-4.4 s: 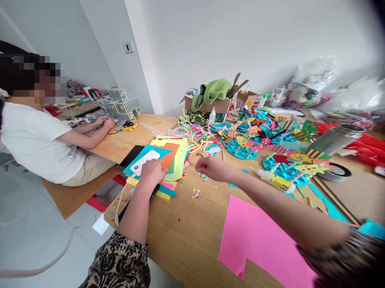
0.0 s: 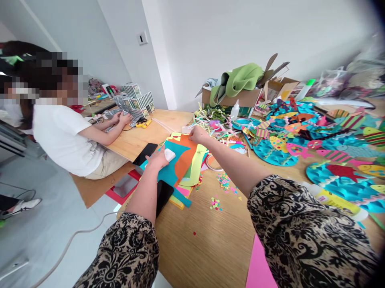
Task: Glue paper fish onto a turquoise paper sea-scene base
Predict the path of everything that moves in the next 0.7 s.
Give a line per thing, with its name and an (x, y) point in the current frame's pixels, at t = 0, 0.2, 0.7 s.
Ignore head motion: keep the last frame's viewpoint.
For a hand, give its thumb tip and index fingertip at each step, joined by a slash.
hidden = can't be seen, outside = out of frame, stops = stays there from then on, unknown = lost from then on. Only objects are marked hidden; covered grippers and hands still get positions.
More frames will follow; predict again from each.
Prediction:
white power bank: (164, 158) (162, 159) (149, 161)
left hand: (169, 165)/(164, 145) (166, 165)/(163, 145) (154, 161)/(147, 143)

